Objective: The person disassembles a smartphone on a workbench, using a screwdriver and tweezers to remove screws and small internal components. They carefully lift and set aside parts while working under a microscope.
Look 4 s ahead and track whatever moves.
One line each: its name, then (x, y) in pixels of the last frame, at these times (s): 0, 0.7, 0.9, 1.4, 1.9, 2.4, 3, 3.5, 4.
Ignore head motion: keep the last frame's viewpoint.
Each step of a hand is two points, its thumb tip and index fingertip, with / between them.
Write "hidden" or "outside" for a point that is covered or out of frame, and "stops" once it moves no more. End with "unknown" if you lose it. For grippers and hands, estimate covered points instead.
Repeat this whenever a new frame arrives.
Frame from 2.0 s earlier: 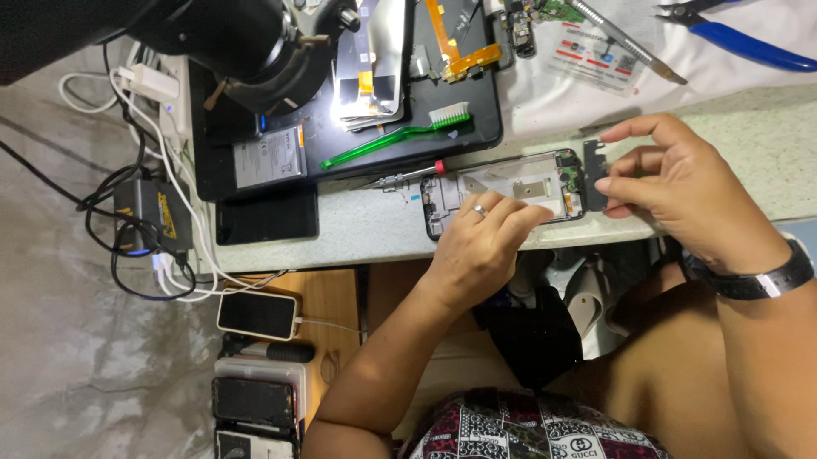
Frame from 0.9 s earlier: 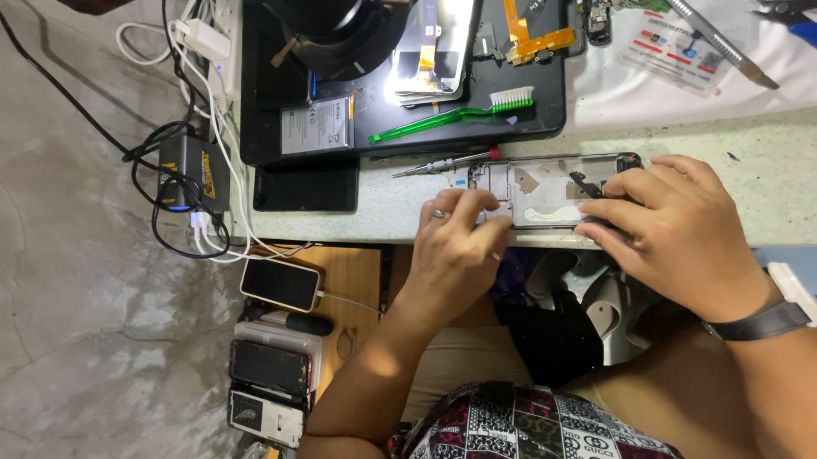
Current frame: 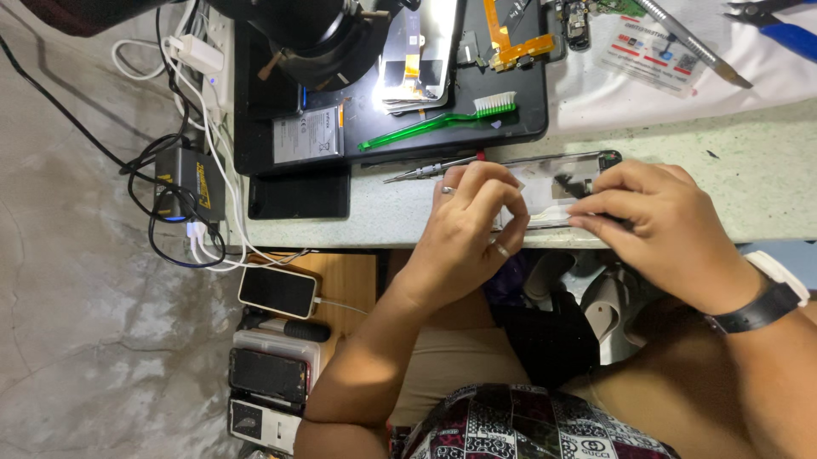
small black plastic cover: (572, 186) (678, 164) (655, 195) (627, 227) (622, 224) (620, 208) (611, 192) stops
left hand: (523, 223)/(519, 208) (587, 232)/(592, 213) (590, 215)/(588, 202) (582, 195)/(574, 188) (578, 193)/(572, 189) (584, 199)/(573, 194) (587, 207)/(576, 199) stops
right hand: (579, 226)/(574, 207) (681, 188)/(679, 161) (668, 212)/(661, 160) (646, 242)/(624, 205) (641, 237)/(622, 203) (637, 218)/(628, 189) (624, 204)/(621, 178) (621, 232)/(614, 167) (618, 226)/(610, 150)

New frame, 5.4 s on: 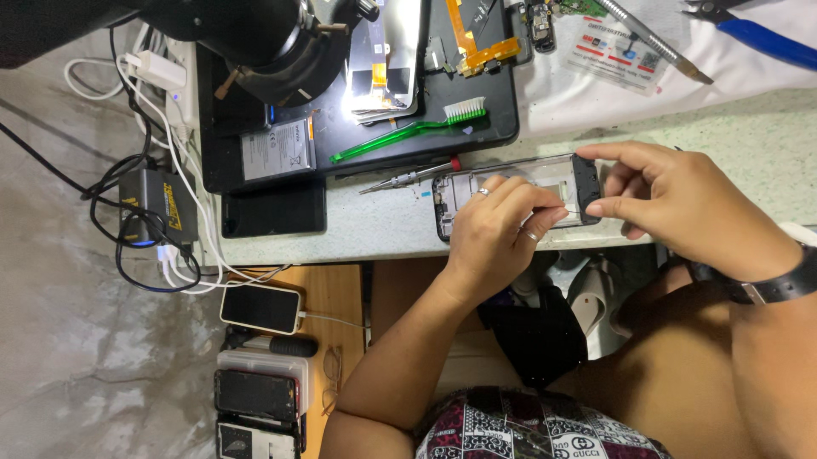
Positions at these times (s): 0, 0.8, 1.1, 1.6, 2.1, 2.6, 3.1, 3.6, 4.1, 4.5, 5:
left hand: (565, 212)/(551, 205) (566, 212)/(552, 205) (567, 212)/(553, 207) (564, 214)/(550, 207) (578, 234)/(560, 206) (582, 232)/(569, 202) (582, 229)/(574, 196) (577, 226)/(571, 196) (573, 227)/(568, 196) (576, 226)/(570, 195) (577, 226)/(575, 191)
right hand: (593, 211)/(575, 155) (591, 202)/(586, 159) (594, 201)/(580, 160) (591, 204)/(586, 158) (589, 200)/(588, 165) (586, 181)/(593, 159) (586, 172)/(598, 155) (579, 171)/(578, 156) (576, 176)/(576, 154) (592, 164)/(577, 151) (599, 153)/(581, 147)

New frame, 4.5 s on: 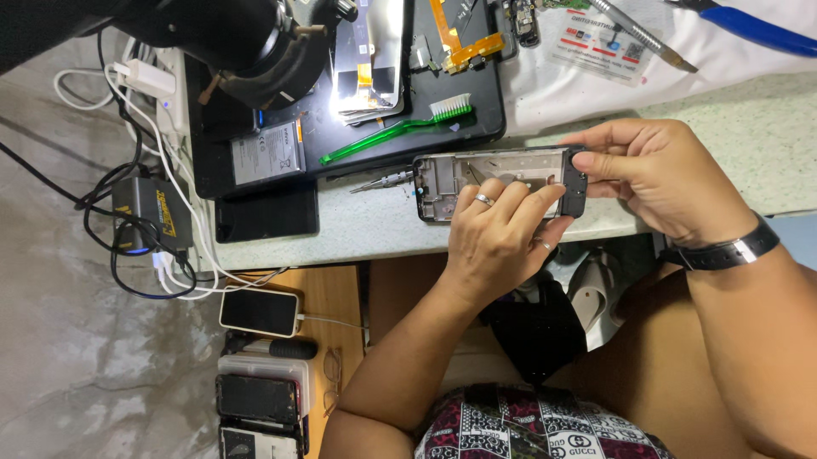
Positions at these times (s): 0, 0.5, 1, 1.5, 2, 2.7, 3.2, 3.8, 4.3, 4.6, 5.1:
left hand: (566, 219)/(559, 188) (567, 219)/(563, 185) (564, 221)/(566, 176) (564, 220)/(568, 175) (567, 221)/(567, 171) (572, 222)/(561, 159) (572, 218)/(555, 159) (570, 218)/(556, 178) (559, 216)/(549, 195) (553, 211)/(553, 200) (550, 216)/(552, 210)
right hand: (581, 157)/(566, 145) (588, 146)/(570, 141) (576, 152)/(563, 143) (597, 149)/(566, 141) (594, 152)/(564, 140) (581, 152)/(559, 142) (571, 159)/(557, 141) (571, 188)/(549, 160) (566, 194)/(550, 158) stops

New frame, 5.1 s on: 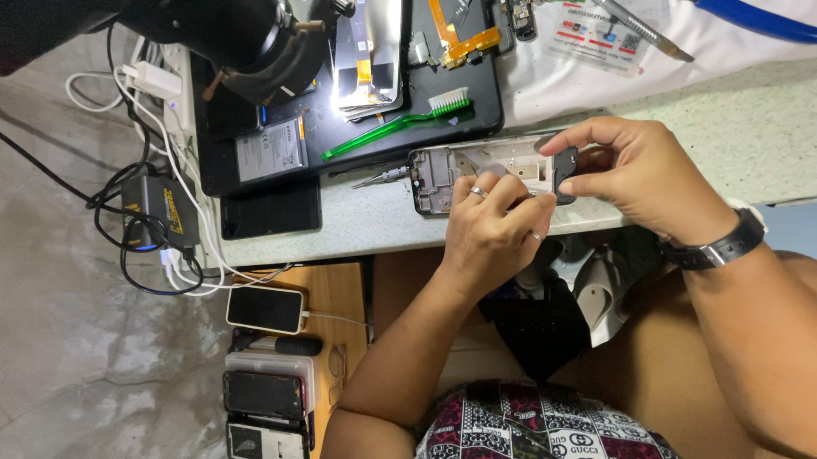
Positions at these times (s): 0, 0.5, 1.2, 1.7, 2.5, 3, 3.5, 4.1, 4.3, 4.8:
opened smartphone frame: (493, 173) (492, 173) (495, 178) (505, 184) (505, 197) (495, 199) (485, 202) (477, 194) stops
small black plastic cover: (566, 173) (565, 172) (565, 171) (573, 184) (573, 195) (561, 187) (549, 185) stops
silver screwdriver with red cap: (397, 173) (397, 173) (397, 173) (397, 173) (400, 163) (385, 161) (375, 167) stops
left hand: (548, 209)/(549, 203) (542, 216)/(550, 200) (545, 223)/(549, 213) (550, 236)/(552, 224) (399, 180)/(411, 159) (377, 187)/(384, 163) (512, 235)/(504, 206) (530, 216)/(523, 202) (534, 220)/(526, 213) (535, 215)/(528, 210)
right hand: (562, 188)/(547, 151) (561, 187)/(547, 154) (568, 199)/(562, 161) (576, 215)/(570, 175) (578, 229)/(568, 195) (571, 215)/(556, 182) (561, 211)/(550, 172) (551, 210)/(537, 176) (564, 212)/(542, 182) (553, 214)/(544, 184)

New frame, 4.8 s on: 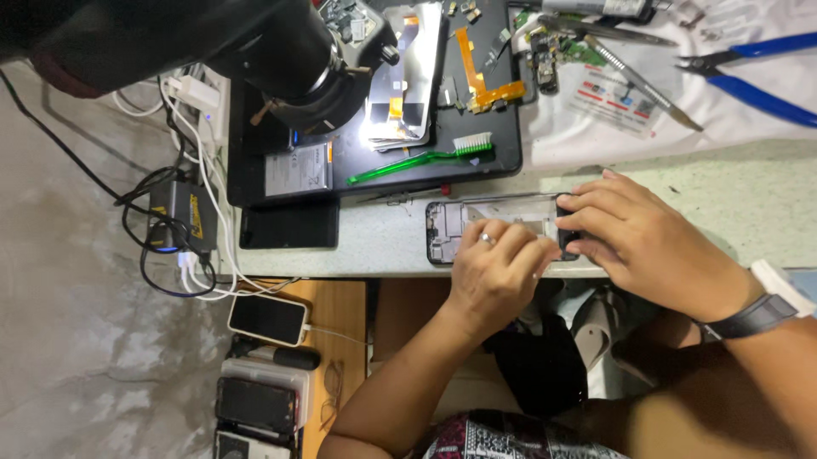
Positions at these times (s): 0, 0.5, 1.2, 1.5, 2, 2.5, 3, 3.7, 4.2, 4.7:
left hand: (555, 252)/(549, 247) (557, 266)/(563, 254) (551, 272)/(562, 256) (552, 273)/(563, 259) (519, 279)/(539, 255) (527, 269)/(539, 254) (534, 254)/(544, 248) (553, 266)/(548, 255) (547, 255)/(541, 252) (546, 256)/(541, 254)
right hand: (572, 253)/(566, 224) (583, 253)/(570, 227) (602, 251)/(571, 236) (603, 265)/(571, 244) (606, 261)/(569, 248) (603, 262)/(569, 251) (601, 261)/(565, 250) (596, 256)/(559, 250) (597, 256)/(562, 249) (603, 268)/(560, 250)

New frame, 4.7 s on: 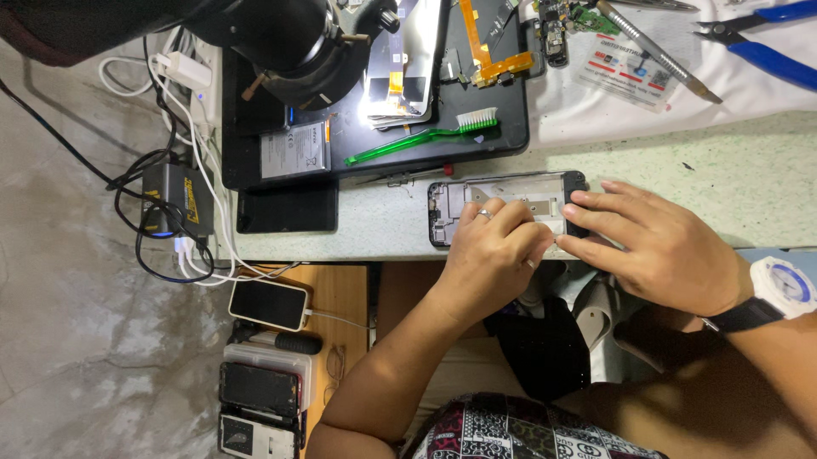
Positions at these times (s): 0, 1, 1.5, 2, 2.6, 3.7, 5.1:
left hand: (547, 242)/(542, 239) (464, 254)/(481, 239) (440, 256)/(453, 239) (451, 250)/(461, 237) (442, 257)/(458, 246) (437, 192)/(439, 176) (425, 194)/(426, 180)
right hand: (606, 254)/(561, 236) (611, 258)/(565, 239) (599, 249)/(561, 236) (600, 251)/(566, 237) (585, 259)/(542, 247) (596, 263)/(564, 249) (623, 265)/(585, 251)

